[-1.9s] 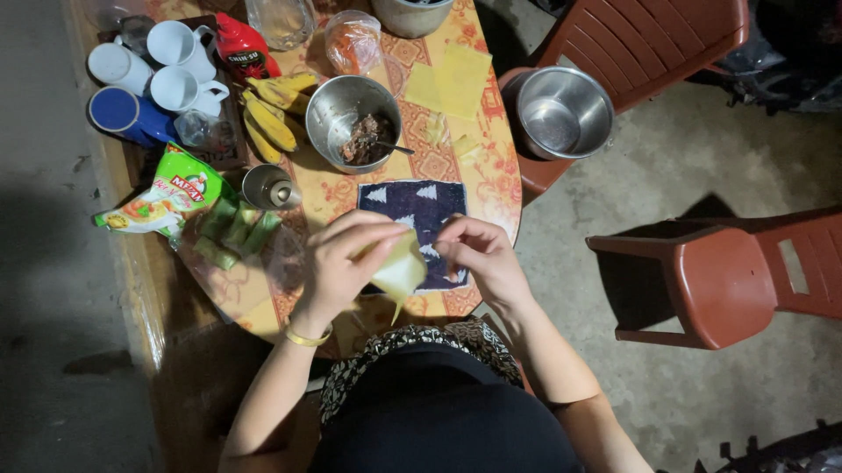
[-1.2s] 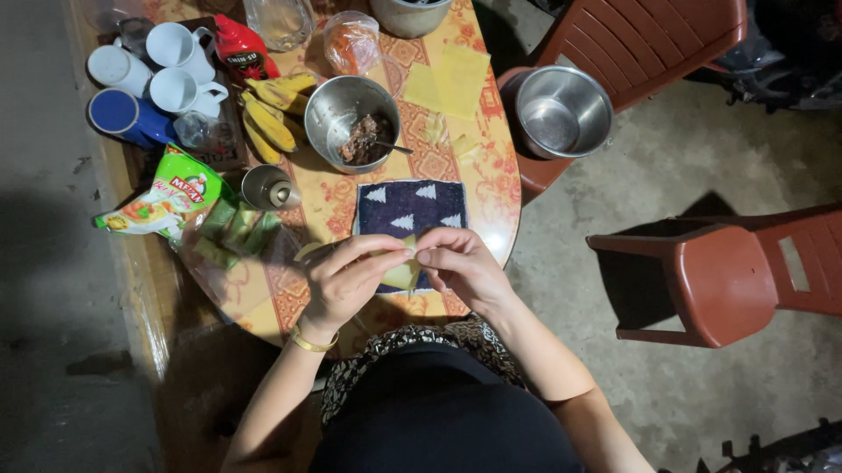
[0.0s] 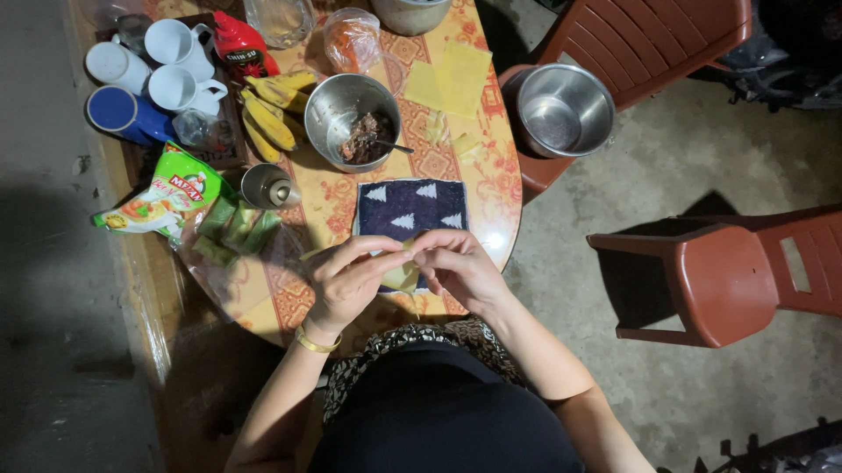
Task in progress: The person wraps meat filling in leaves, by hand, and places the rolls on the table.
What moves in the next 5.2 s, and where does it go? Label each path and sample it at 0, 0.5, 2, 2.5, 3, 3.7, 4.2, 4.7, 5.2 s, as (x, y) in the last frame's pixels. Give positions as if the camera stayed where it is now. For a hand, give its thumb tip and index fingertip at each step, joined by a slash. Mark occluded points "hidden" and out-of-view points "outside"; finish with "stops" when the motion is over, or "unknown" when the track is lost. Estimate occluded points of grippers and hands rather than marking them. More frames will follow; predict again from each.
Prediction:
thin yellow wrapper sheet: (400, 275) (400, 275) (401, 244) (400, 238) (396, 245) (407, 243) (413, 246) (417, 246) (426, 245)
left hand: (392, 257)/(407, 251) (394, 258)/(406, 250) (402, 272)/(411, 265) (413, 283)/(417, 274) (412, 280)/(413, 270) (417, 277)/(416, 272) (415, 278)/(414, 275) (416, 277)/(415, 274) (419, 273)/(419, 263)
right hand: (422, 256)/(412, 252) (422, 255)/(412, 252) (424, 276)/(418, 247) (429, 276)/(420, 244) (435, 278)/(432, 258) (429, 279)/(425, 265) (430, 273)/(423, 271) stops

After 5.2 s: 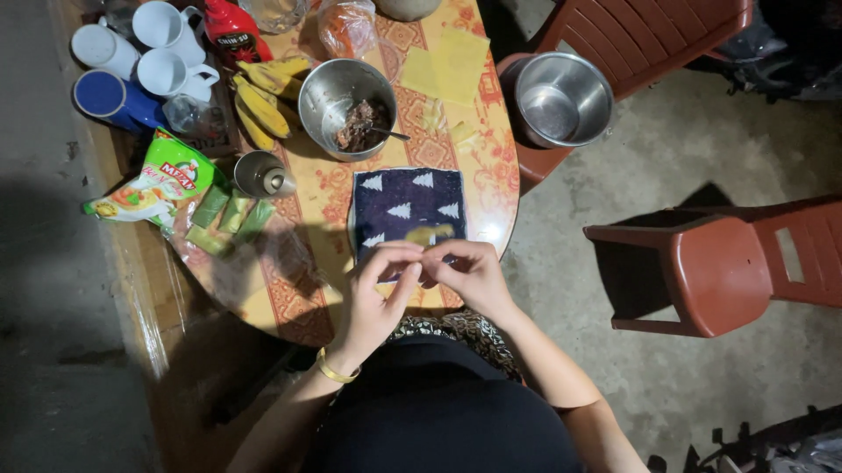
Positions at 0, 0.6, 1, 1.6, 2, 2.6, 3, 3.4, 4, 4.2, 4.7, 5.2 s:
thin yellow wrapper sheet: (424, 238) (424, 239) (415, 246) (410, 245) (412, 244) (416, 242) (442, 231) (409, 243) (408, 243) (405, 240) (409, 240) (409, 247)
left hand: (417, 267)/(416, 257) (398, 259)/(409, 249) (397, 264)/(408, 253) (392, 263)/(410, 254) (398, 267)/(414, 254) (399, 258)/(414, 249) (408, 271)/(406, 258) (409, 269)/(406, 262) (404, 268)/(399, 265) (406, 271)/(401, 266) (411, 274)/(407, 267) (411, 275)/(401, 273)

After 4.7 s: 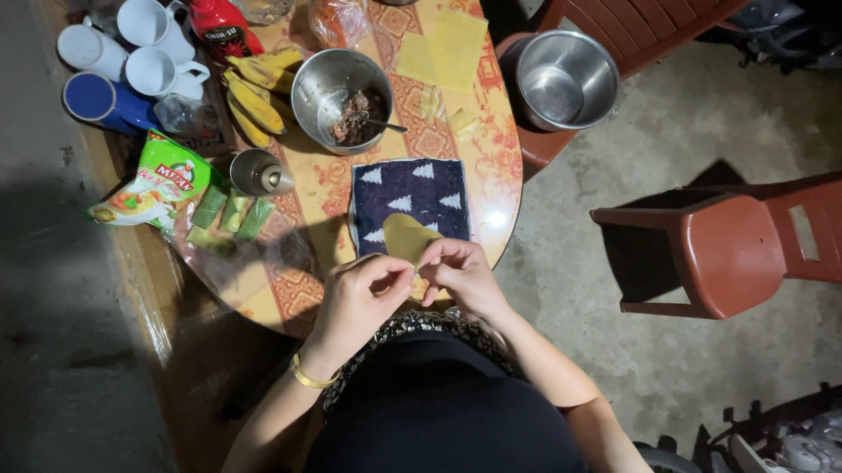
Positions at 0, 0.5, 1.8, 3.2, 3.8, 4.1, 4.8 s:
thin yellow wrapper sheet: (408, 239) (408, 245) (410, 253) (414, 250) (415, 207) (418, 209) (422, 243)
left hand: (410, 275)/(405, 268) (410, 275)/(400, 273) (412, 279)/(412, 286) (397, 246)/(401, 247) (419, 229)/(426, 225) (430, 235)/(432, 242) (415, 219)/(418, 214)
right hand: (427, 268)/(422, 266) (425, 273)/(421, 272) (427, 278)/(421, 279) (426, 248)/(431, 250) (430, 242)/(437, 239) (446, 222)/(448, 215) (446, 210)/(455, 210)

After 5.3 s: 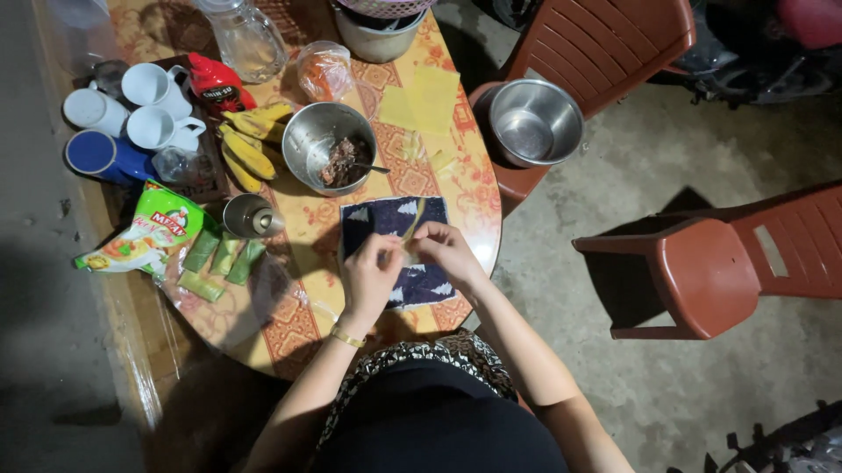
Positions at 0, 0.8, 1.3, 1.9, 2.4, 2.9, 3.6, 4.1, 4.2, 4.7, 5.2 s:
thin yellow wrapper sheet: (410, 236) (394, 269) (413, 232) (415, 265) (419, 260) (420, 275) (411, 269) (410, 239) (406, 236) (410, 265) (410, 263)
left hand: (397, 246)/(391, 247) (396, 250)/(396, 239) (396, 247)/(394, 252) (399, 252)/(397, 245) (405, 257)/(408, 249) (410, 254)/(410, 247) (398, 254)/(399, 254) (409, 254)/(401, 254) (411, 256)/(403, 256) (400, 251)/(401, 250) (403, 250)/(404, 245)

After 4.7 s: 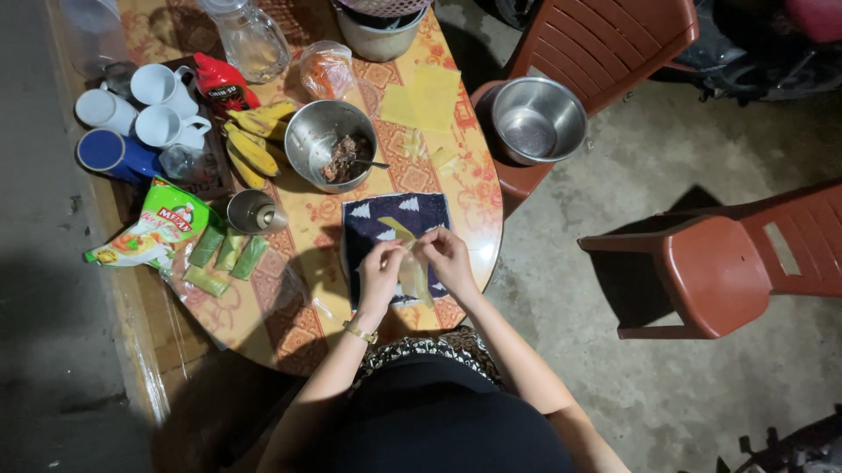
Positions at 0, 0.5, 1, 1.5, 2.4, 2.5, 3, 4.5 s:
left hand: (402, 249)/(404, 248) (404, 247)/(405, 242) (401, 249)/(401, 233) (398, 251)/(399, 234) (395, 241)/(393, 230) (397, 244)/(395, 233) (393, 243)/(391, 241) (389, 239)/(385, 239)
right hand: (424, 244)/(423, 244) (418, 250)/(421, 250) (416, 250)/(420, 246) (419, 244)/(417, 245) (404, 245)/(405, 233) (405, 242)/(405, 232) (406, 242)/(407, 240) (416, 237)/(416, 237)

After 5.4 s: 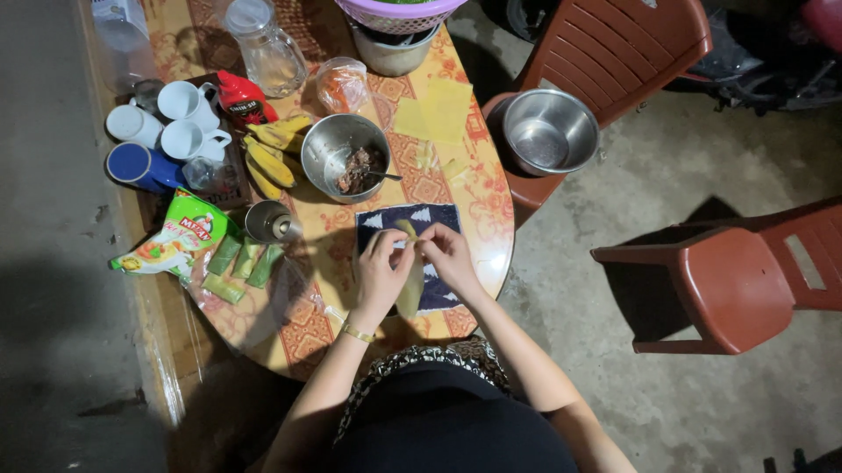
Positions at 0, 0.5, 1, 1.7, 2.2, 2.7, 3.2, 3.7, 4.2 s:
thin yellow wrapper sheet: (410, 273) (416, 276) (415, 267) (401, 228) (385, 230) (374, 230) (379, 245) (352, 263) (400, 242)
thin yellow wrapper sheet: hidden hidden hidden (417, 223) (438, 217) (453, 215) (474, 221) (535, 212) (469, 142)
left hand: (410, 246)/(404, 240) (405, 240)/(401, 243) (390, 239)/(393, 239) (376, 216)/(378, 227) (345, 220)/(349, 231) (325, 224)/(327, 234) (329, 235)/(331, 242) (342, 246)/(341, 247) (387, 245)/(379, 243)
right hand: (422, 244)/(422, 246) (419, 249)/(426, 240) (430, 232)/(423, 236) (447, 217)/(440, 229) (494, 191)/(485, 200) (513, 185)/(506, 188) (533, 183)/(528, 185) (555, 175)/(555, 176) (484, 108)/(480, 100)

